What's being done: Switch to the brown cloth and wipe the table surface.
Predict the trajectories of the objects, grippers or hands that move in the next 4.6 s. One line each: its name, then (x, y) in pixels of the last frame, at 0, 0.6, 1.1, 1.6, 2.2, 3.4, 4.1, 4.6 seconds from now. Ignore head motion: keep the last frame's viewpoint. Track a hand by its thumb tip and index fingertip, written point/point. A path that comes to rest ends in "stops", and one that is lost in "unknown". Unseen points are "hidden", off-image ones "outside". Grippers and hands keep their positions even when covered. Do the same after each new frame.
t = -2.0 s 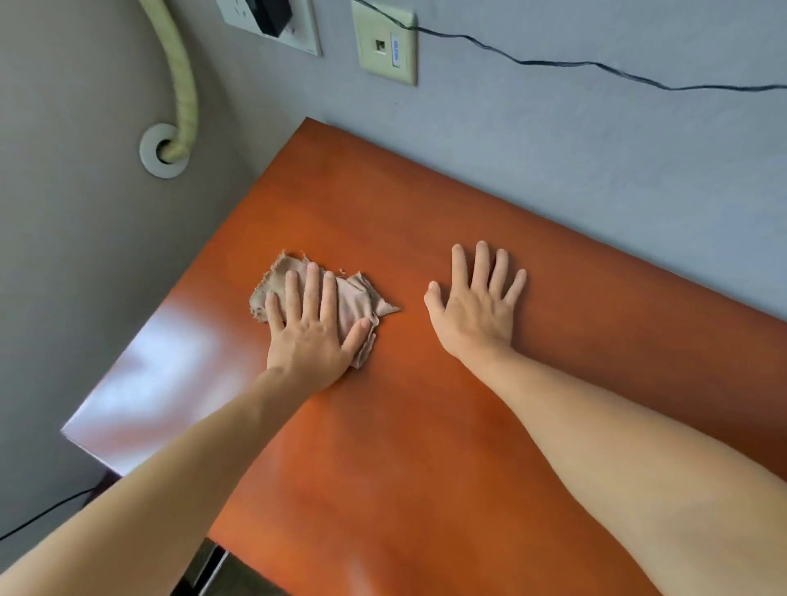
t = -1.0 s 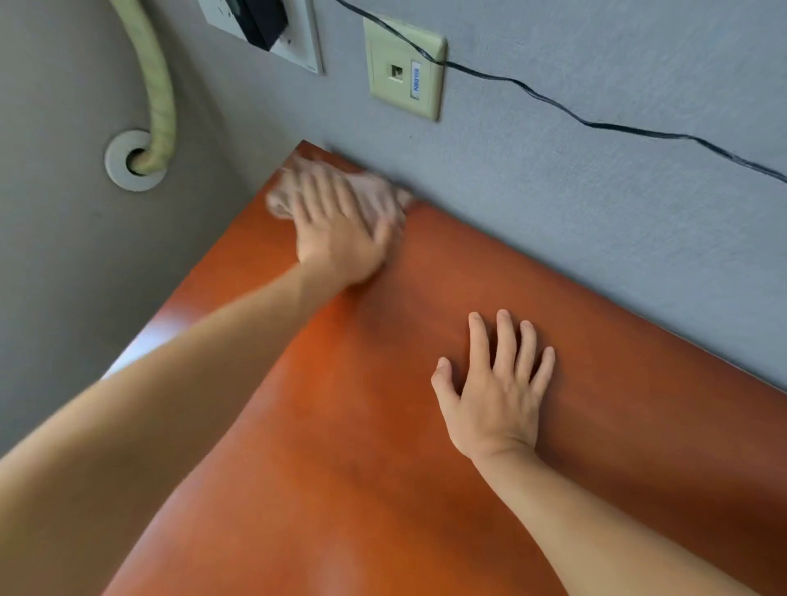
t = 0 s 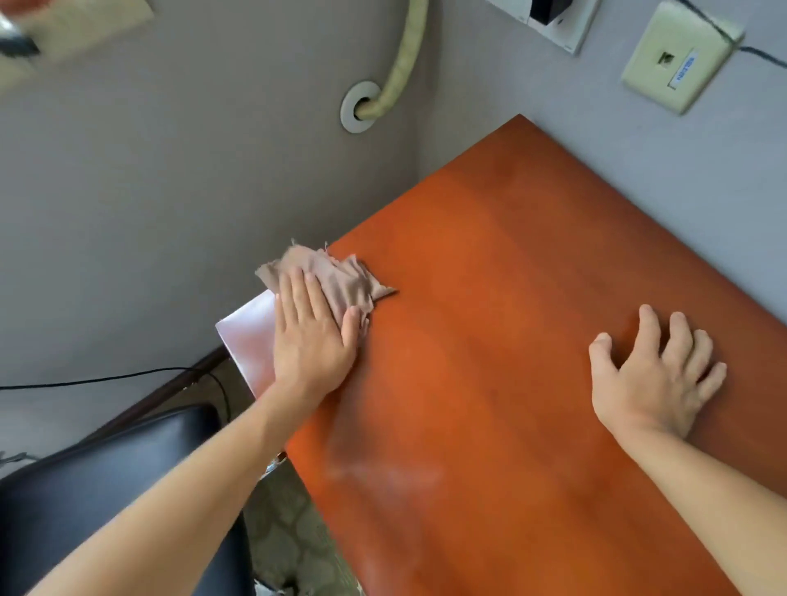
brown cloth: (327, 283) (303, 349) (424, 413) (379, 245) (492, 166) outside outside outside
left hand: (352, 305)/(303, 285) (334, 376)/(280, 354) (355, 376)/(345, 346) (293, 333)/(276, 298) (282, 338)/(270, 301) outside/(464, 542) outside outside
right hand: (609, 339)/(653, 316) (611, 340)/(652, 316) (427, 440)/(422, 382) (363, 261)/(370, 215) (474, 171)/(501, 142) outside outside outside

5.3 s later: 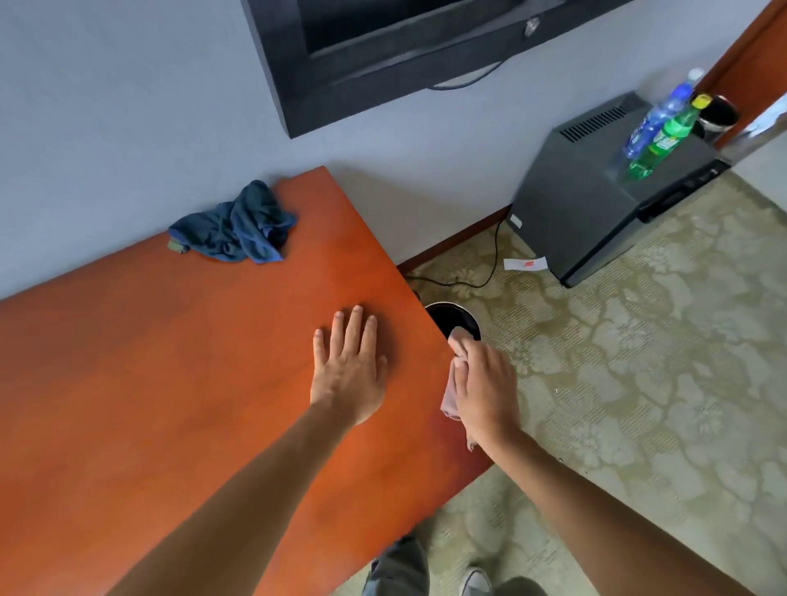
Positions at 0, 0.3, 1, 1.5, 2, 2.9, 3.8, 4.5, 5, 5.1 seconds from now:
brown cloth: (457, 387) (438, 364) (342, 201) (317, 193) (334, 198) (353, 216) (373, 258) (365, 226) (350, 201) (367, 225)
left hand: (380, 351)/(366, 311) (366, 240)/(346, 217) (356, 229)/(335, 206) (357, 231)/(335, 209) (356, 230)/(335, 205) stops
right hand: (464, 357)/(460, 345) (437, 323)/(428, 312) (343, 176)/(342, 193) (332, 174)/(322, 185) (335, 175)/(328, 194) (349, 203)/(351, 216) (363, 240)/(356, 235) (357, 224)/(348, 225) (335, 192)/(334, 208) (352, 216)/(347, 230)

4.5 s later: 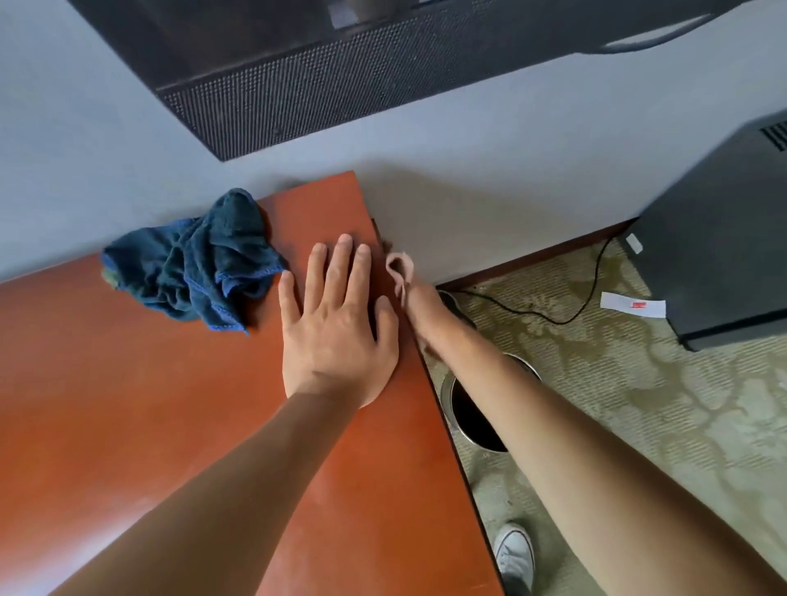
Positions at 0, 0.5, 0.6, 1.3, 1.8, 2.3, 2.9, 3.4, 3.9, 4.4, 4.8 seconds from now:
brown cloth: (402, 276) (386, 232) (406, 274) (457, 451) (409, 332) (502, 585) outside outside (484, 551) (450, 480) (419, 378)
left hand: (381, 297)/(357, 242) (382, 298)/(358, 241) (381, 299)/(359, 241) (381, 297)/(358, 243) (378, 294)/(359, 240) (405, 306)/(361, 242) (542, 512)/(488, 519) (514, 500)/(475, 539) (508, 503)/(486, 527) (457, 337)/(425, 366) (451, 338)/(426, 365)
right hand: (391, 270)/(375, 272) (365, 214)/(358, 241) (385, 254)/(373, 278) (443, 425)/(434, 442) (415, 323)/(401, 321) (482, 519)/(460, 525) outside outside (497, 520)/(475, 536) (454, 474)/(453, 477) unknown

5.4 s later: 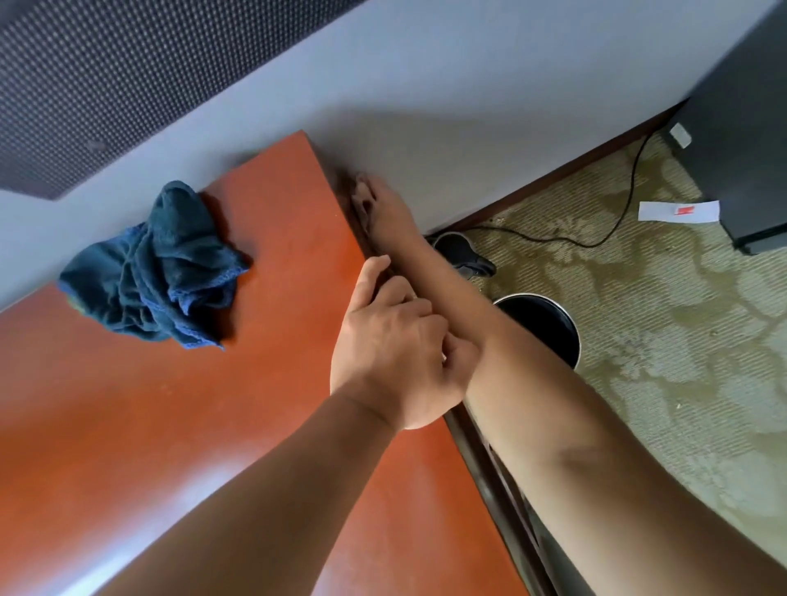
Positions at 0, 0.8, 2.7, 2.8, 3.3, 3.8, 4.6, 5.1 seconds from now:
brown cloth: (362, 203) (541, 562) (506, 464) (507, 473) (521, 506) outside (483, 485) (501, 531)
left hand: (443, 322)/(423, 353) (429, 329)/(399, 333) outside outside outside outside outside outside
right hand: (373, 195)/(379, 192) (531, 518)/(504, 515) (493, 476)/(491, 460) (493, 467)/(492, 466) (506, 502)/(496, 482) outside (517, 489)/(492, 497) (536, 522)/(508, 530)

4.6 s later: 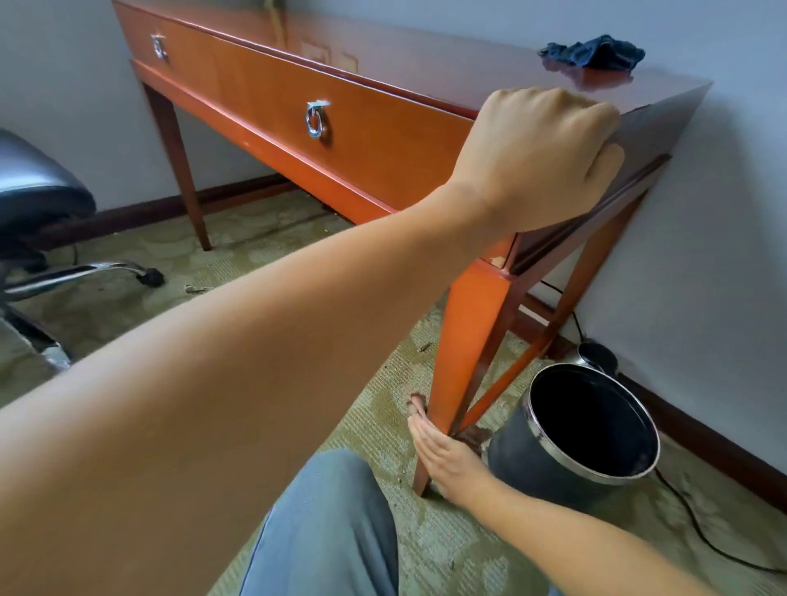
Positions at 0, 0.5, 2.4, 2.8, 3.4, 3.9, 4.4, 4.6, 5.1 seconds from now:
brown cloth: (421, 408) (434, 372) (611, 189) (626, 180) (522, 337) (465, 410) (468, 407) (454, 442) (482, 393)
right hand: (422, 464)/(407, 427) (455, 416)/(431, 388) (628, 168)/(651, 155) (654, 165)/(664, 167) (531, 328)/(520, 348) (468, 406)/(450, 427) (472, 409)/(467, 438) (459, 439)/(460, 454) (486, 422)/(469, 413)

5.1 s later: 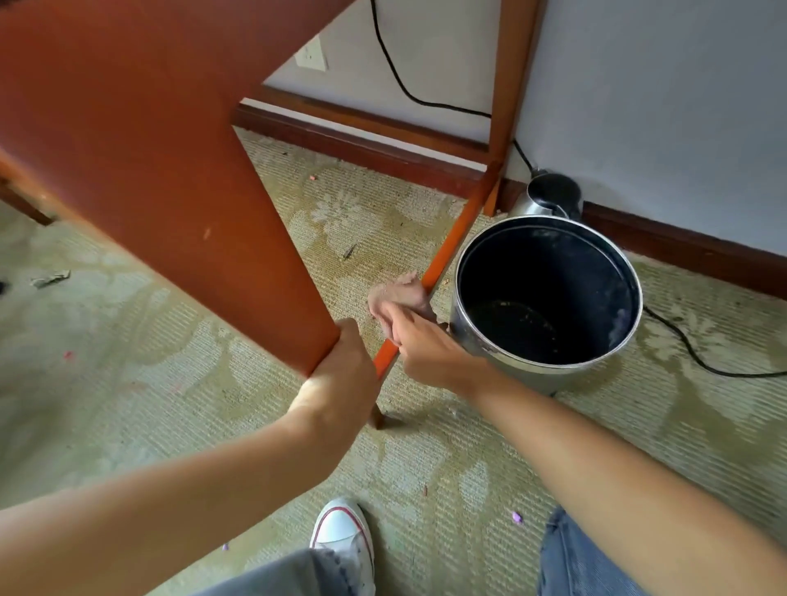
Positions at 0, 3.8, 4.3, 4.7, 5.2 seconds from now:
brown cloth: (398, 301) hidden outside outside hidden

